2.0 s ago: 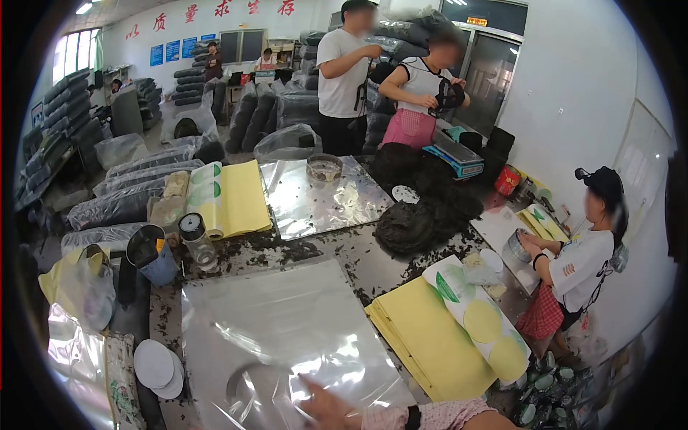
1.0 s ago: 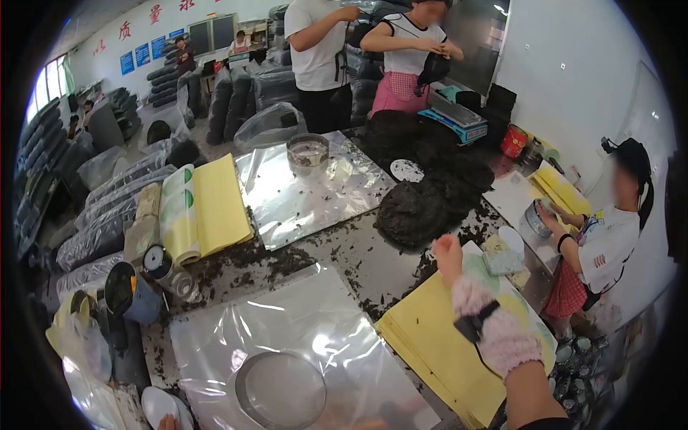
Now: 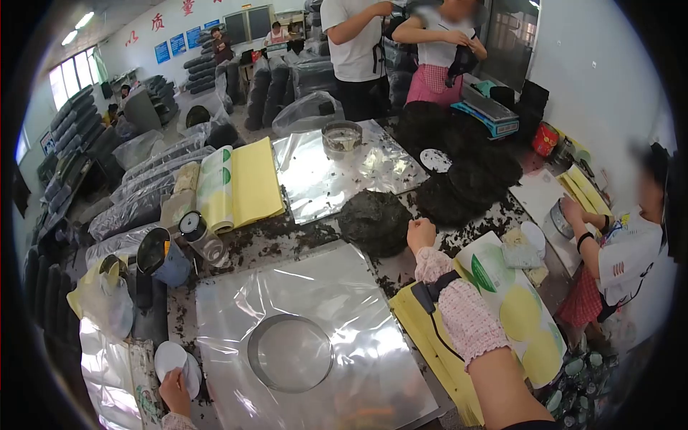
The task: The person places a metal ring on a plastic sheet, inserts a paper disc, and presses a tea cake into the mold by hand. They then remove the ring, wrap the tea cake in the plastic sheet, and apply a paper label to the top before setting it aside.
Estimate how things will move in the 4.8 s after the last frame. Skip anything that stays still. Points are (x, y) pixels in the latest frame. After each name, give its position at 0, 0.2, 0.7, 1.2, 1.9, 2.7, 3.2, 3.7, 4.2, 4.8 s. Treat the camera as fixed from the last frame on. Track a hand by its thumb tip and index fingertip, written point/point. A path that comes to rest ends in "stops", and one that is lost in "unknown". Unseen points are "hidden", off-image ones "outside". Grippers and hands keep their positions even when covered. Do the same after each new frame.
dark round tea cake: (374, 219) (372, 215) (376, 211) (278, 356) (288, 351) (282, 343) hidden hidden hidden hidden
dark round tea cake: hidden hidden (366, 236) (366, 236) (366, 236) (371, 219) (276, 351) (288, 349) (281, 354) (285, 354)
white paper disc: (171, 363) (171, 363) (201, 344) hidden hidden hidden hidden hidden hidden hidden
left hand: (179, 376)/(178, 372) (179, 375)/(178, 371) (206, 374)/(206, 363) (289, 393)/(253, 345) (290, 373)/(276, 326) (287, 332)/(285, 310) (257, 352)/(248, 331) (290, 359)/(289, 326) (225, 367)/(221, 358) (282, 386)/(268, 371)
right hand: (405, 224)/(410, 229) (399, 228)/(407, 231) (406, 227)/(403, 221) (326, 346)/(329, 323) (306, 369)/(285, 322) (381, 236)/(375, 217) (287, 390)/(268, 347) (281, 381)/(276, 340) (331, 346)/(329, 320) (327, 391)/(330, 334)

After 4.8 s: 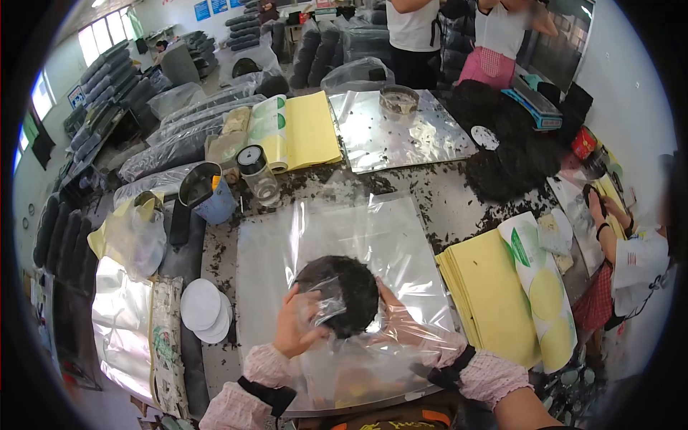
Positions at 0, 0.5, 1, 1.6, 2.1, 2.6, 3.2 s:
clear plastic sheet: (339, 301) (331, 293) (339, 315) (352, 309) (331, 317) (329, 310) (344, 308)
dark round tea cake: (335, 296) (335, 291) (343, 289) (340, 301) (347, 299) (351, 302) (344, 302)
label backing sheet: (537, 288) (537, 288) (537, 288) (537, 288) (537, 288) (537, 247) (540, 291)
left hand: (329, 329)/(317, 312) (329, 302)/(297, 261) (340, 298)/(327, 281) (360, 317)/(346, 281) (365, 315)/(351, 281) (369, 317)/(354, 281) (363, 324)/(364, 297)
right hand: (370, 339)/(380, 280) (340, 301)/(330, 285) (348, 293)/(340, 282) (357, 304)/(353, 297) (457, 263)/(459, 252) (568, 222)/(563, 224) (351, 339)/(356, 288)

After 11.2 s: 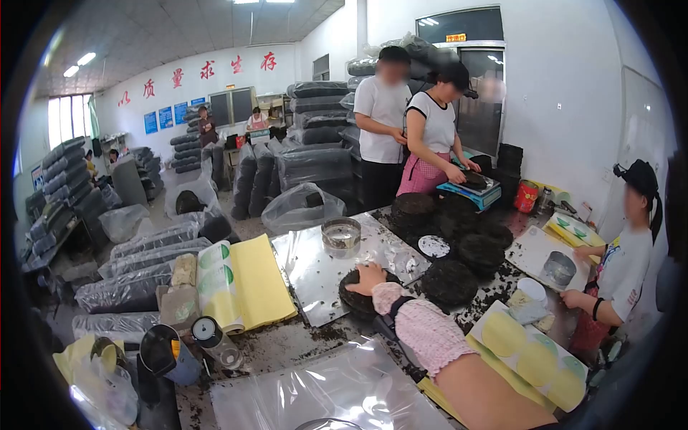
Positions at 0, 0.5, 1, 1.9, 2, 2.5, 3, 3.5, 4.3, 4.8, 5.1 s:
dark round tea cake: hidden hidden (375, 292) (344, 328) (344, 332) (358, 343) (354, 341) (344, 382) outside stops
dark round tea cake: hidden hidden (374, 314) (370, 299) stops

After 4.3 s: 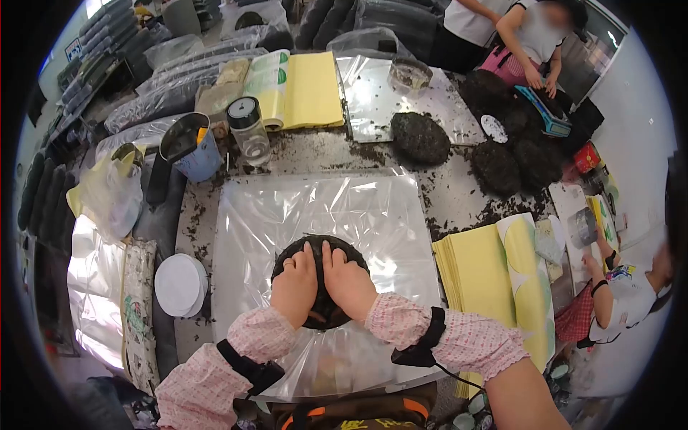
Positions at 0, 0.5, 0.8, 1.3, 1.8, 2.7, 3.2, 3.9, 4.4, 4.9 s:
clear plastic sheet: (325, 282) (325, 282) (325, 282) (325, 282) (325, 282) (325, 282) (325, 282) (315, 254) (318, 242) (325, 267)
dark round tea cake: (420, 139) (420, 139) (420, 139) (421, 136) (327, 275) (325, 283) (323, 286) (328, 278) (328, 259) (336, 274)
left hand: (310, 307)/(303, 246) (316, 304)/(329, 255) (327, 289)/(348, 268) (324, 296)/(353, 266) (284, 275)/(276, 241) (329, 301)/(347, 260) (207, 297)/(217, 287) (316, 311)/(285, 276) (341, 290)/(329, 253) (342, 307)/(333, 262)
right hand: (335, 282)/(330, 243) (329, 245)/(326, 225) (271, 203)/(288, 189) (417, 155)/(417, 135) (349, 322)/(329, 297) (317, 313)/(309, 277) (495, 247)/(494, 230) (328, 291)/(328, 270) (352, 228)/(354, 218) (336, 279)/(341, 264)

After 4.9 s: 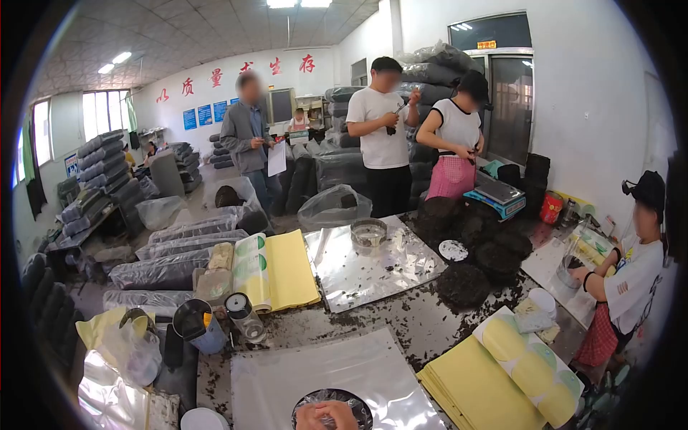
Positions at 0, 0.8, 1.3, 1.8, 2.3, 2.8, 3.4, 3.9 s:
clear plastic sheet: (332, 412) (328, 422) (317, 415) (307, 414) (322, 419) (334, 422) outside (335, 407)
round green paper label: hidden hidden (563, 391) (566, 388) (574, 320) (330, 414) hidden hidden
left hand: outside/(330, 407) (356, 429)/(339, 403) outside/(338, 406) outside/(339, 405) outside/(340, 403) outside/(347, 413) (346, 423)/(339, 399) (343, 424)/(337, 403)
right hand: (331, 416)/(334, 407) (354, 418)/(353, 414) (461, 422)/(479, 408) (550, 412)/(552, 405) (561, 343)/(570, 335) outside/(332, 400) outside/(301, 410) outside/(306, 414)

